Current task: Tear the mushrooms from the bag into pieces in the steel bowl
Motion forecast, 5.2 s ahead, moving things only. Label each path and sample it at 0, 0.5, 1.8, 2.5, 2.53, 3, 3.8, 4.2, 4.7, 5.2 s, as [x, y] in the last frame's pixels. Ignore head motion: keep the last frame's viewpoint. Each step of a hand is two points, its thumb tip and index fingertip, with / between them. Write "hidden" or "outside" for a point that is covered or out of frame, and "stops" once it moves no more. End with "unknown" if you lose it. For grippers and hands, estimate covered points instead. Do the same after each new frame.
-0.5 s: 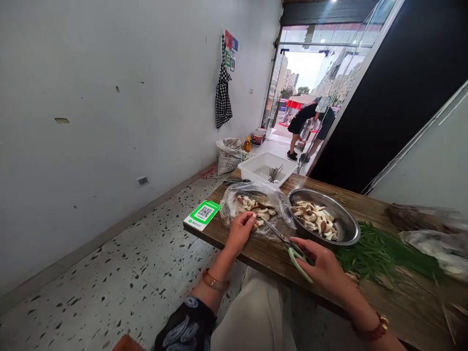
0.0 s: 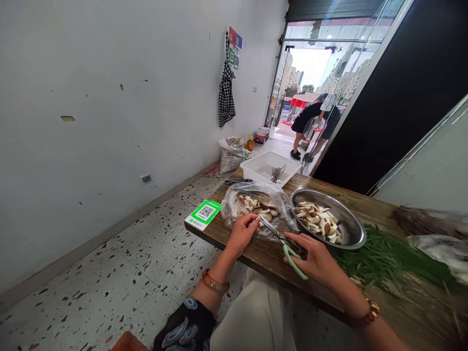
green-handled scissors: [284, 243] [281, 241] [276, 237] [276, 237] [276, 237] [276, 238] [314, 253] [326, 262] stops
left hand: [260, 220]/[262, 222] [259, 220]/[262, 224] [262, 220]/[261, 228] [261, 219]/[261, 221] [261, 219]/[261, 221] [261, 218]/[259, 223] [255, 222]/[255, 212] [261, 224]/[258, 213] [263, 221]/[259, 215] [264, 222]/[260, 217]
right hand: [288, 255]/[282, 234] [283, 253]/[279, 234] [277, 253]/[274, 231] [276, 248]/[271, 233] [276, 248]/[271, 234] [278, 245]/[271, 237] [322, 264]/[316, 249] [302, 246]/[296, 234] [263, 220]/[260, 212] [265, 222]/[262, 210]

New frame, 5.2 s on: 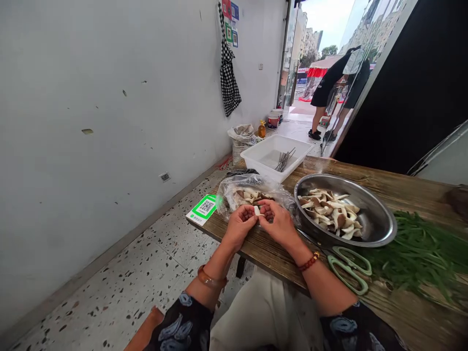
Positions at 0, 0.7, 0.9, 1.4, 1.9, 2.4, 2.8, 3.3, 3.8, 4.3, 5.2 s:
left hand: [260, 217]/[256, 212] [257, 221]/[257, 218] [258, 219]/[257, 217] [258, 219]/[257, 218] [258, 222]/[258, 222] [261, 219]/[259, 218] [259, 221]/[256, 219] [259, 221]/[256, 219] [255, 216]/[252, 215] [255, 213]/[257, 207] [243, 209]/[243, 203]

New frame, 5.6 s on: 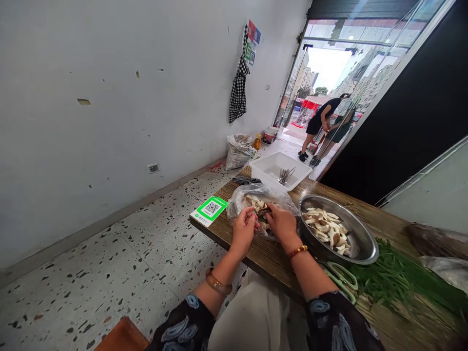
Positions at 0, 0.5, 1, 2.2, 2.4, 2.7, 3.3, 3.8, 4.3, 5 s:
green-handled scissors: [334, 275] [334, 275] [334, 275] [325, 270] [322, 264] [324, 264] [300, 265] [285, 252] [283, 253] [299, 248]
mushroom piece: hidden hidden [259, 212] [264, 219] [263, 219] [263, 217] [263, 218] [265, 218] [265, 220] [261, 218]
left hand: [256, 216]/[255, 209] [258, 216]/[257, 211] [258, 216]/[258, 211] [265, 220]/[264, 217] [265, 221]/[264, 218] [265, 219]/[264, 217] [265, 220]/[263, 218] [265, 221]/[263, 221] [266, 221]/[263, 221] [260, 223]/[262, 215]
right hand: [268, 213]/[266, 206] [271, 213]/[267, 205] [278, 220]/[273, 204] [339, 280]/[328, 264] [340, 282]/[328, 263] [338, 282]/[330, 258] [299, 272]/[295, 252] [284, 264]/[282, 242] [279, 257]/[278, 241] [302, 256]/[300, 241]

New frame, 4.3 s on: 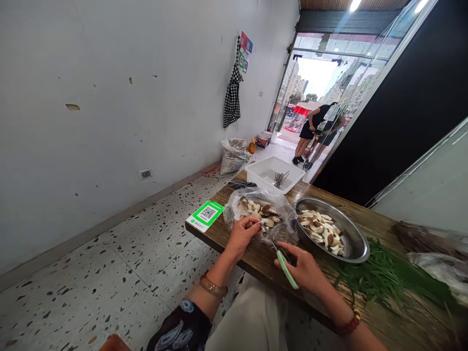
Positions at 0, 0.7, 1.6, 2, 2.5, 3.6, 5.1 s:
green-handled scissors: [280, 255] [295, 251] [307, 256] stops
left hand: [262, 224]/[260, 224] [257, 226]/[259, 218] [265, 227]/[260, 225] [267, 222]/[263, 216] [269, 226]/[265, 220] [268, 229]/[266, 228] [272, 234]/[271, 234]
right hand: [277, 260]/[275, 244] [299, 258]/[296, 243] [265, 228]/[260, 223] [268, 223]/[263, 219] [270, 226]/[266, 218] [270, 228]/[269, 219] [270, 230]/[269, 221]

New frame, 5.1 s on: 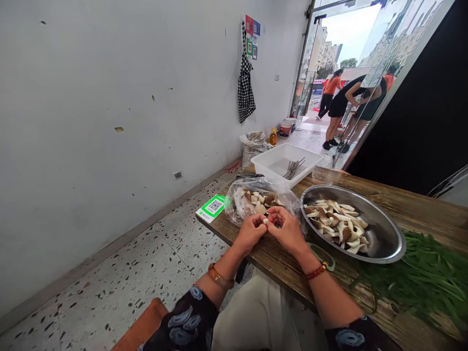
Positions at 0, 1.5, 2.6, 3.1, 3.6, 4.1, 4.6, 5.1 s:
mushroom piece: [265, 220] [263, 217] [258, 208] [294, 189] hidden hidden hidden hidden
left hand: [269, 225]/[269, 226] [267, 222]/[266, 220] [262, 210]/[259, 205] [301, 191]/[296, 189] [313, 203]/[316, 191] [250, 192]/[255, 185] [261, 205]/[259, 203] [261, 207]/[262, 204]
right hand: [267, 221]/[267, 213] [268, 222]/[268, 214] [267, 216]/[259, 209] [268, 208]/[267, 212] [278, 207]/[272, 199] [284, 209]/[279, 197] [282, 211]/[274, 204] [281, 210]/[273, 203]

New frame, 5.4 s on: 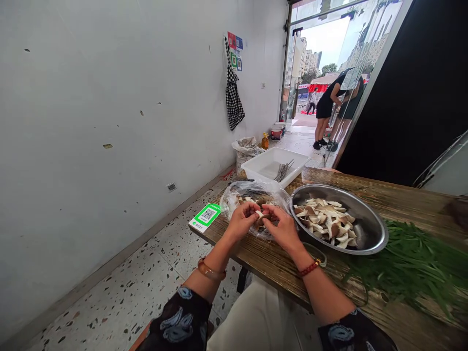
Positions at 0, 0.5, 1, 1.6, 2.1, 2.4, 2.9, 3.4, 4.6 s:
mushroom piece: [260, 214] [262, 213] [261, 216] [262, 218] [262, 217] [263, 215] [253, 201] hidden hidden
left hand: [263, 214]/[260, 211] [266, 218]/[262, 210] [263, 221]/[257, 208] [264, 220]/[257, 208] [264, 222]/[258, 208] [263, 219]/[260, 209] [259, 203]/[256, 202] [318, 187]/[324, 182] [259, 203]/[261, 200]

